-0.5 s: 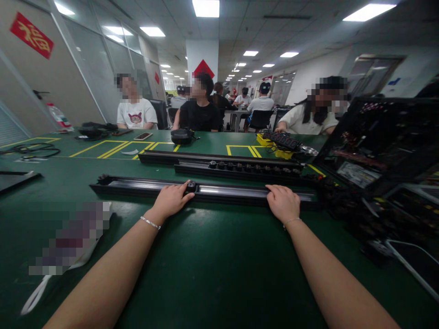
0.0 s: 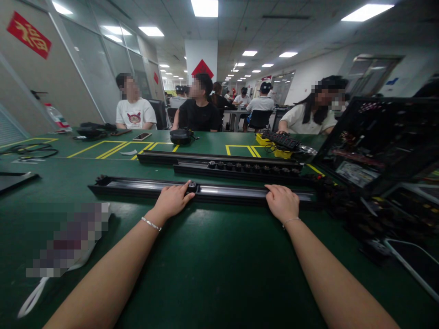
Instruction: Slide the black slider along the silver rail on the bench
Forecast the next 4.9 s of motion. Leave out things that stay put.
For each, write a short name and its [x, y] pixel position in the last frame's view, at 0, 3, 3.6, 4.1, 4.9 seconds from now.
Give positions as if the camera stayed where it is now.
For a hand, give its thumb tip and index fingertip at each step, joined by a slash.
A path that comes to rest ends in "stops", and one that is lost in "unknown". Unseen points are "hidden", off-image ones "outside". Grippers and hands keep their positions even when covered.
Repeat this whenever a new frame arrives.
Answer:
black slider with wheels: [193, 187] [196, 186] [195, 186] [196, 188] [202, 188]
left hand: [194, 193]/[190, 182] [201, 195]/[192, 182] [200, 195]/[191, 181] [200, 195]/[191, 182] [205, 196]/[197, 183]

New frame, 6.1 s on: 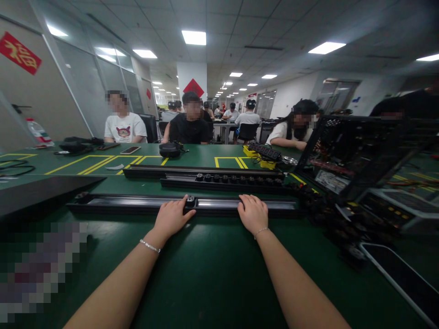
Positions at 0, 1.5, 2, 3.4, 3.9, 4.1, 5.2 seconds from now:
black slider with wheels: [191, 201] [197, 202] [202, 203] [211, 202] [214, 202] [216, 202] [225, 202]
left hand: [194, 210]/[186, 197] [197, 212]/[193, 202] [198, 215]/[196, 201] [196, 214]/[197, 203] stops
right hand: [241, 203]/[239, 197] [242, 204]/[240, 197] [221, 212]/[216, 203] [225, 216]/[216, 207] [228, 215]/[218, 206] [230, 215]/[220, 207] [236, 210]/[228, 208]

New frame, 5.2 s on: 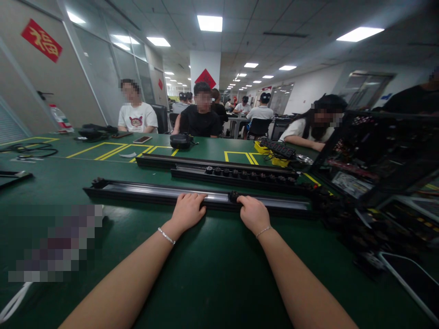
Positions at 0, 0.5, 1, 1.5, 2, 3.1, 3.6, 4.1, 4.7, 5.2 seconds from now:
black slider with wheels: [234, 196] [235, 196] [239, 197] [242, 196] [245, 195] [256, 196] [258, 196] [258, 196] [259, 197] [266, 197]
left hand: [204, 206]/[206, 196] [205, 205]/[202, 205] [205, 205]/[202, 205] [205, 207]/[203, 204] [205, 206]/[202, 204] [206, 204]/[202, 205] [207, 203]/[201, 206] stops
right hand: [245, 205]/[237, 202] [249, 204]/[238, 202] [252, 204]/[242, 203] [239, 196]/[240, 190] [241, 198]/[244, 189] [253, 199]/[256, 191] [255, 199]/[256, 190] [254, 199]/[256, 193] [255, 199]/[257, 193] [262, 200]/[263, 192]

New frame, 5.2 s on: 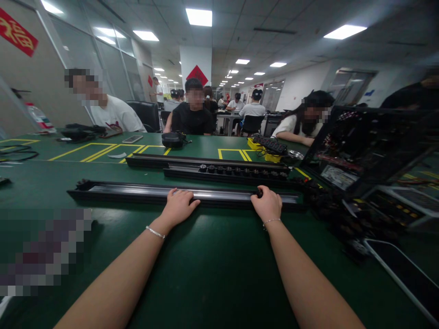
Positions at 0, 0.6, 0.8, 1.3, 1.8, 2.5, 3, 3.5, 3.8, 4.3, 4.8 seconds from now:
black slider with wheels: [260, 193] [264, 192] [265, 193] [266, 195] [272, 194] [276, 194] [278, 195] [284, 195] [283, 194] [290, 195] [294, 195]
right hand: [255, 196]/[257, 188] [259, 196]/[262, 185] [261, 196]/[266, 187] [262, 197]/[266, 191] [268, 197]/[271, 189] [271, 197]/[275, 190] [274, 197]/[280, 190] [277, 196]/[282, 192] [278, 197]/[283, 191] [282, 198]/[292, 190] [289, 198]/[295, 190]

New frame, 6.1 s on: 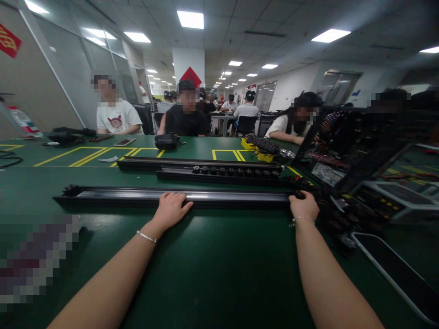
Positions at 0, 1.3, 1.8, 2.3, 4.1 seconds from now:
black slider with wheels: [300, 195] [309, 194] [309, 191] [309, 189] hidden
black slider with wheels: [71, 190] [71, 190] [71, 190] [71, 190] [80, 192]
left hand: [192, 202]/[186, 204] [192, 202]/[185, 205] [191, 202]/[185, 205] [189, 200]/[187, 197] [115, 191]/[92, 188]
right hand: [292, 196]/[298, 192] [299, 197]/[308, 194] unknown

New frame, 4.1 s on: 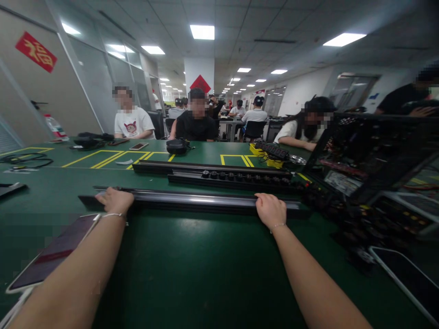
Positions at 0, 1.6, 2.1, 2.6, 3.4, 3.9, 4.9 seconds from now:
black slider with wheels: [103, 193] [133, 192] [137, 193] [141, 192] [144, 192] [147, 193] [153, 192]
left hand: [131, 193]/[111, 189] [142, 191]/[130, 188] [143, 191]/[133, 188] [148, 192]/[139, 187] [150, 192]/[143, 188] [154, 191]/[144, 193] [160, 190]/[152, 193]

